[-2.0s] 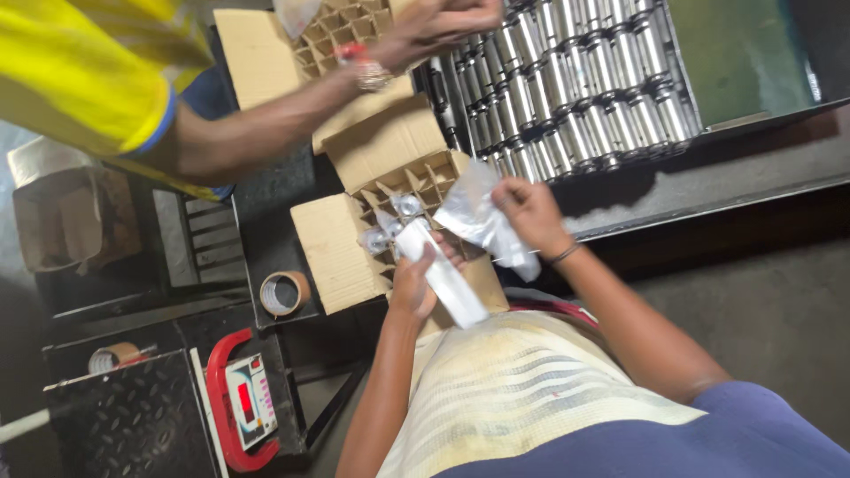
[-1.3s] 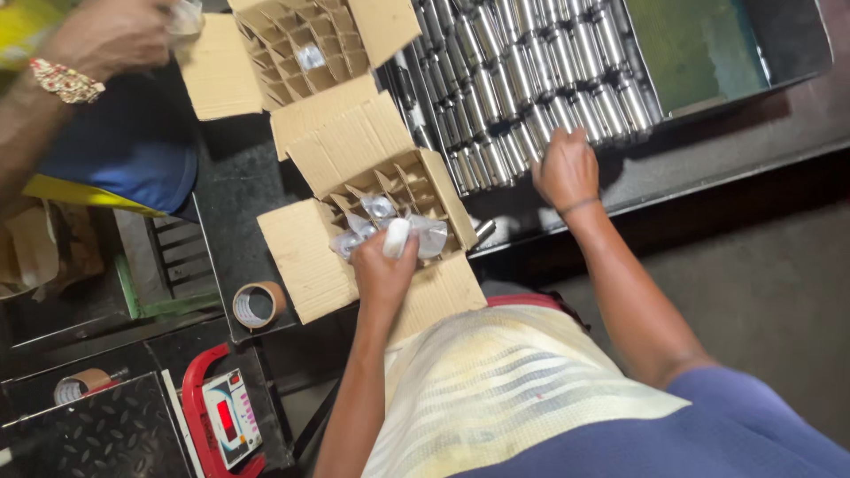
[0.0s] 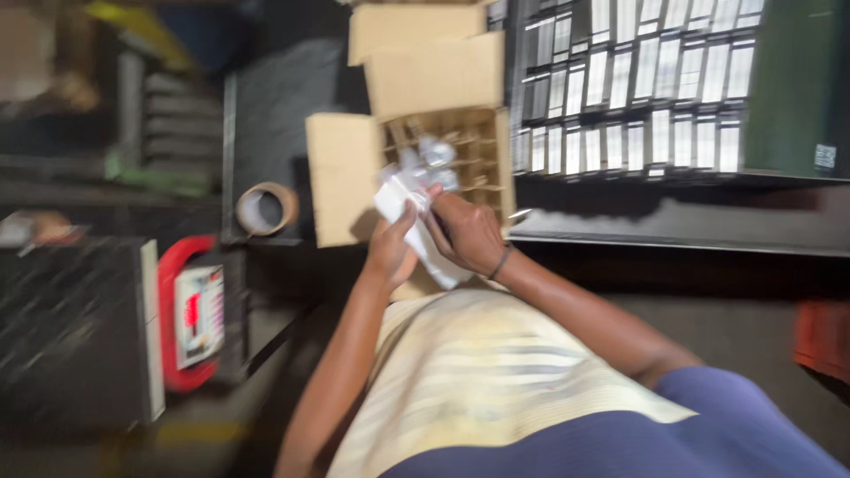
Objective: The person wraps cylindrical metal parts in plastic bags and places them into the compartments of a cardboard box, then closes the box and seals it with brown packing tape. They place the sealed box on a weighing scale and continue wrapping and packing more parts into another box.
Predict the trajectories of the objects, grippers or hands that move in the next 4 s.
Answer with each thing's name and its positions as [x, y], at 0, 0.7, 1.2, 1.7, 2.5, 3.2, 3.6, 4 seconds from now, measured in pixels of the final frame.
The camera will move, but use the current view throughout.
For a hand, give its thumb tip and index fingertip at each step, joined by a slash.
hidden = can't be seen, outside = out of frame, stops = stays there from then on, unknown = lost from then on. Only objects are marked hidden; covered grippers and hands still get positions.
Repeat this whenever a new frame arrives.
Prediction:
bundle of white plastic bags: [417, 232] [436, 186] [459, 193] [367, 269] [416, 224] [449, 188] [458, 178] [438, 232]
clear plastic bag: [425, 212] [464, 193] [494, 173] [404, 201] hidden hidden hidden hidden
shiny metal cylinder: hidden [664, 142] [530, 207] [407, 208] hidden hidden hidden hidden
clear plastic bag: hidden hidden hidden hidden [481, 210] [479, 174] [487, 162] [472, 221]
shiny metal cylinder: hidden hidden hidden hidden hidden [619, 144] [539, 193] [475, 227]
left hand: [407, 203]/[418, 191] [457, 190]/[444, 190] [485, 190]/[481, 193] [348, 220]/[358, 235] [442, 182]/[449, 183] [474, 189]/[460, 188] [483, 177]/[477, 181] [446, 188]/[448, 192]
right hand: [433, 210]/[440, 187] [619, 165]/[658, 149] [551, 213]/[543, 219] [414, 227]/[406, 204] [476, 187]/[485, 189] [584, 160]/[612, 154] [571, 184]/[550, 200] [491, 194]/[463, 201]

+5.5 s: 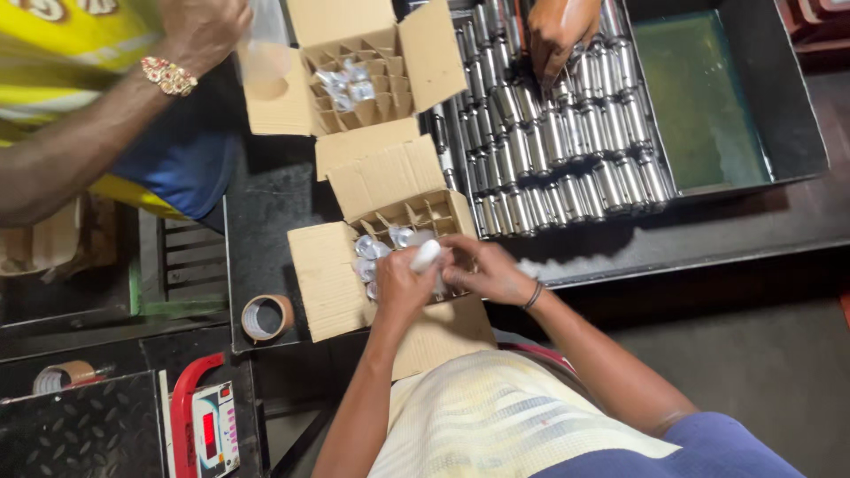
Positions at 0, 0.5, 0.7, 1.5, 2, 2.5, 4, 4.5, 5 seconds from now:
bundle of white plastic bags: [425, 256] [401, 262] [399, 254] [373, 351] [373, 339] [426, 309] [400, 303] [386, 338] [405, 293]
clear plastic bag: [442, 270] [427, 248] [426, 237] [361, 236] stops
shiny metal cylinder: hidden [541, 143] [472, 240] [360, 233] stops
clear plastic bag: hidden hidden hidden hidden hidden [442, 257] [428, 289] [388, 215] [379, 222]
shiny metal cylinder: hidden hidden hidden hidden hidden hidden [434, 293] [388, 215] [379, 222]
left hand: [441, 260]/[431, 260] [419, 254]/[409, 260] [420, 249]/[413, 256] [368, 306]/[368, 307] [370, 306]/[376, 299] [408, 267]/[420, 265] [389, 266]/[394, 263] [378, 299]/[384, 295] [409, 256]/[413, 251]
right hand: [444, 278]/[441, 243] [528, 163]/[547, 180] [495, 234]/[483, 242] [340, 248]/[343, 220] [444, 157]/[503, 113] [446, 241]/[449, 246] [436, 276]/[425, 269] [375, 205]/[398, 191] [432, 246]/[431, 248]

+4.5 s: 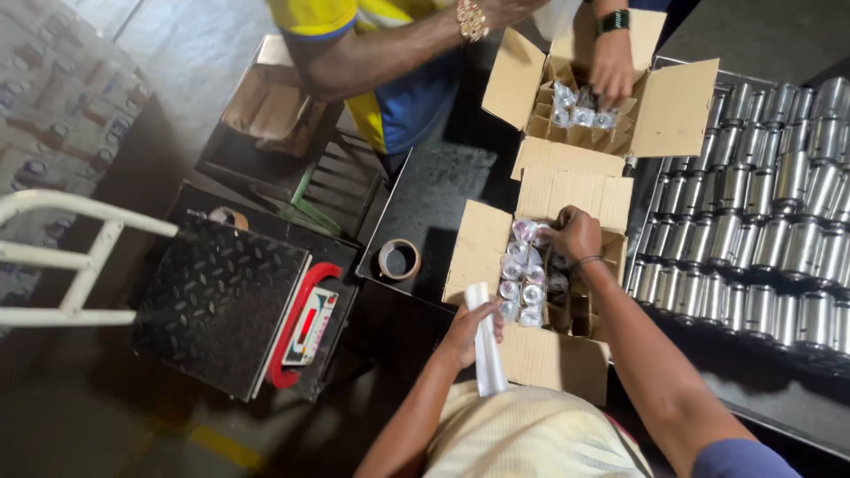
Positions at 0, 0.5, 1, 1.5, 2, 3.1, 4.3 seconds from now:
bundle of white plastic bags: [485, 340] [521, 311] [520, 270] [571, 332] [483, 344] [530, 313] [571, 313]
clear plastic bag: hidden [574, 295] [564, 285] [558, 285] [532, 256] hidden [543, 260]
shiny metal cylinder: hidden hidden [716, 244] [578, 300] [534, 256] hidden [543, 260]
clear plastic bag: hidden hidden hidden hidden hidden [565, 305] [596, 289]
left hand: [497, 302]/[502, 302] [544, 281]/[547, 279] [536, 279]/[522, 280] [582, 332]/[580, 319] [492, 301]/[490, 311] [557, 293]/[553, 292] [581, 321]/[590, 311]
right hand: [537, 221]/[564, 220] [582, 284]/[575, 285] [678, 251]/[716, 253] [583, 324]/[587, 306] [533, 264]/[534, 256] [589, 302]/[594, 293] [611, 339]/[610, 328]

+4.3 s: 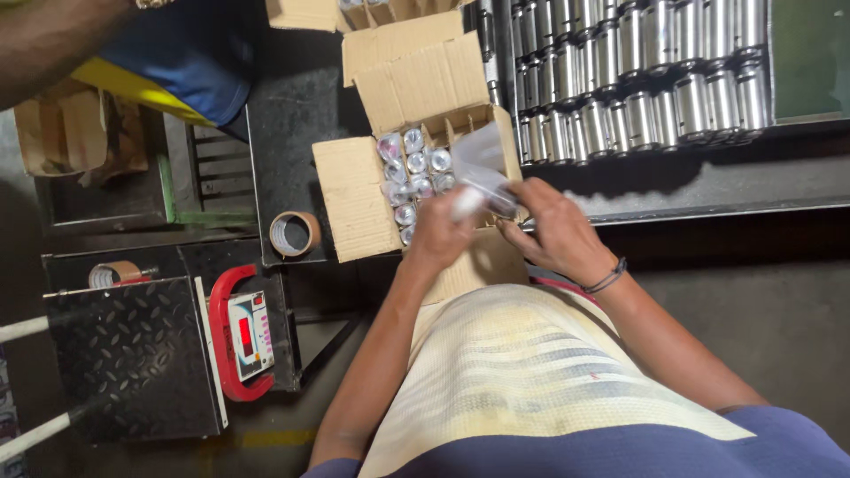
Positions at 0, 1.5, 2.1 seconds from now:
bundle of white plastic bags: [466, 203] [442, 238] [440, 201]
clear plastic bag: hidden [491, 219] [477, 205]
left hand: [477, 207]/[484, 192] [460, 199]/[461, 205] [460, 203]/[448, 213]
right hand: [516, 207]/[514, 195] [488, 200]/[486, 207] [574, 147]/[594, 163]

